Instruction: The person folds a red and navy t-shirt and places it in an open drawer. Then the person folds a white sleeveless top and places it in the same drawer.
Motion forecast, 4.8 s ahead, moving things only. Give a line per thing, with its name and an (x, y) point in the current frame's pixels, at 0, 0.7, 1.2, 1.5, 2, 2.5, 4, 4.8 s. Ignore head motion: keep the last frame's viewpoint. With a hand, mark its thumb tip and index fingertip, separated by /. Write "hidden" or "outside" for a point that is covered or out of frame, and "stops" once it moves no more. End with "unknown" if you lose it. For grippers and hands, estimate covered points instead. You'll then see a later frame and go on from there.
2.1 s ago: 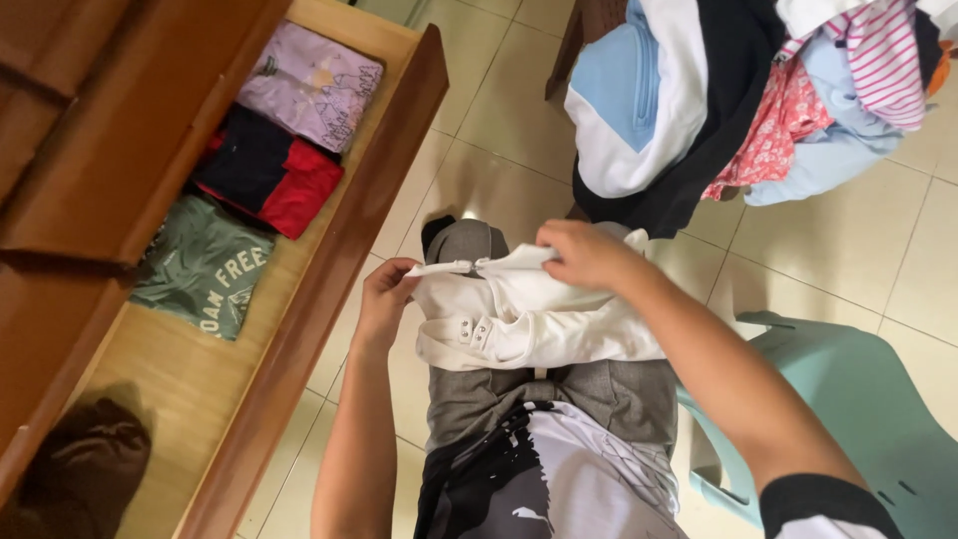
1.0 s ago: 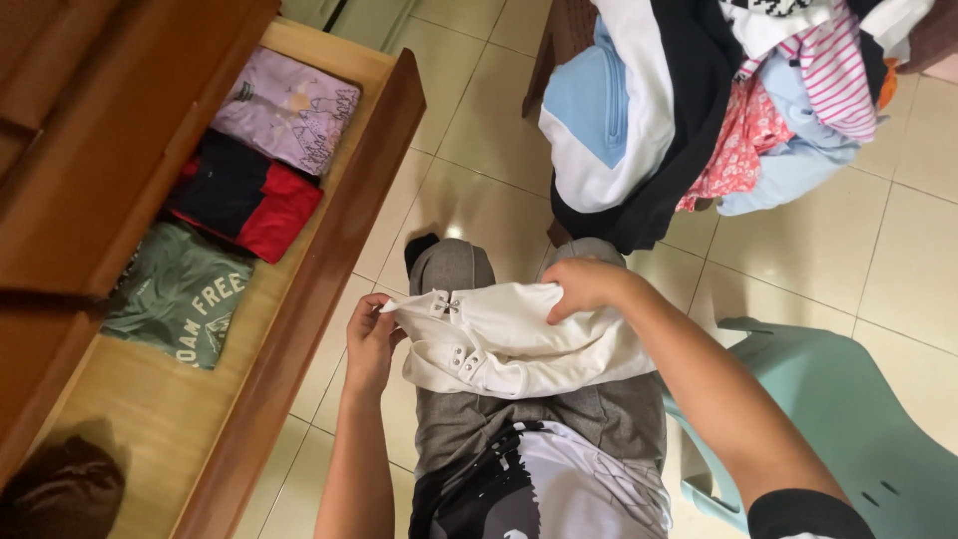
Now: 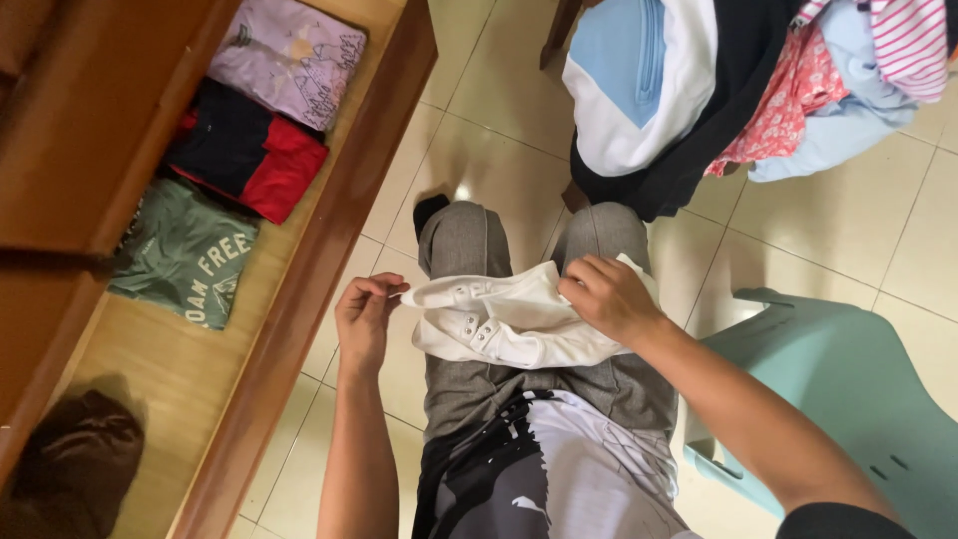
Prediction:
white sleeveless top: (524, 317) (546, 323) (562, 321) (563, 301) (544, 302) (564, 287) (565, 213) (570, 262)
left hand: (384, 290)/(387, 292) (538, 313)/(540, 275) (535, 308)/(524, 263) (466, 312)/(446, 267) (558, 385)/(547, 343) (454, 355)/(459, 355) (464, 296)/(439, 289) (449, 262)/(422, 273)
right hand: (562, 288)/(575, 293) (600, 307)/(581, 294) (667, 296)/(664, 292) (649, 245)/(665, 227) (505, 277)/(497, 259) (671, 187)/(671, 196) (680, 288)/(714, 242) (707, 216)/(715, 223)

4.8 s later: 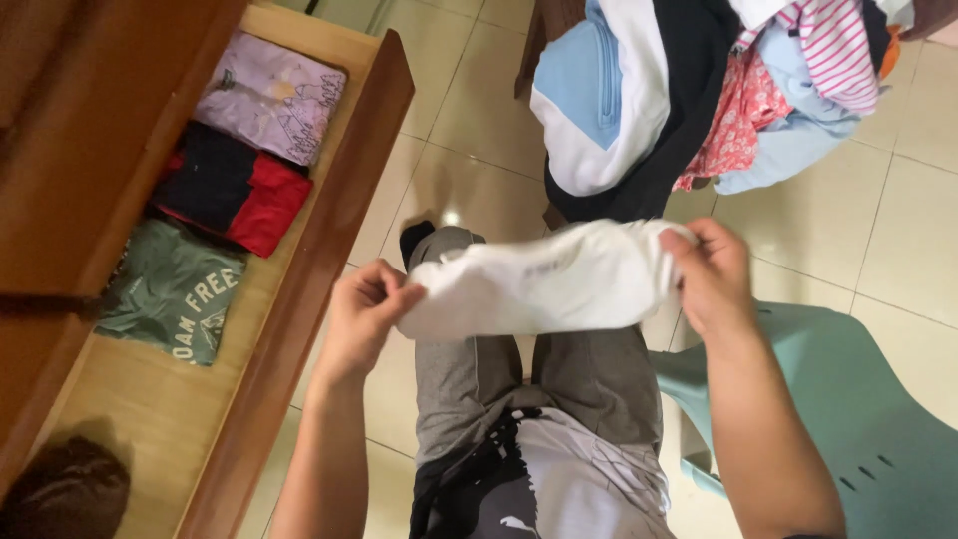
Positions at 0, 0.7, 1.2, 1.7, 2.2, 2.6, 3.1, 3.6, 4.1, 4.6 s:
white sleeveless top: (539, 284) (532, 276) (531, 323) (528, 328) (532, 324) (534, 317) (529, 317) (504, 317) (469, 319) (464, 320)
left hand: (425, 291)/(399, 303) (404, 255)/(378, 255) (427, 383)/(428, 363) (452, 344)/(437, 341) (472, 282)/(461, 281) (521, 335)/(511, 296) (577, 390)/(563, 328) (597, 407)/(537, 322) (437, 375)/(420, 355) (483, 323)/(480, 292)
right hand: (665, 234)/(674, 241) (679, 236)/(687, 219) (666, 367)/(658, 361) (625, 338)/(630, 327) (596, 273)/(610, 275) (566, 322)/(572, 291) (603, 310)/(630, 291) (548, 312)/(549, 290) (456, 353)/(436, 338) (489, 323)/(490, 286)

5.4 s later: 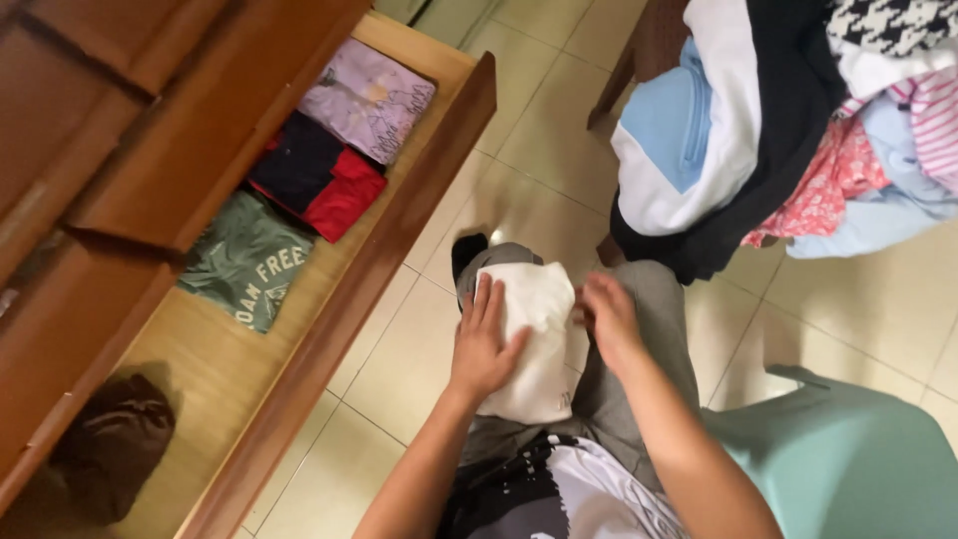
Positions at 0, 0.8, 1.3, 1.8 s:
white sleeveless top: (531, 341) (475, 349) (376, 352) (191, 361)
left hand: (526, 335)/(500, 283) (415, 337)/(436, 306) (357, 359)/(356, 344) (173, 371)/(173, 363)
right hand: (588, 290)/(588, 276) (496, 301)/(505, 291) (436, 371)/(433, 325) (452, 345)/(445, 325)

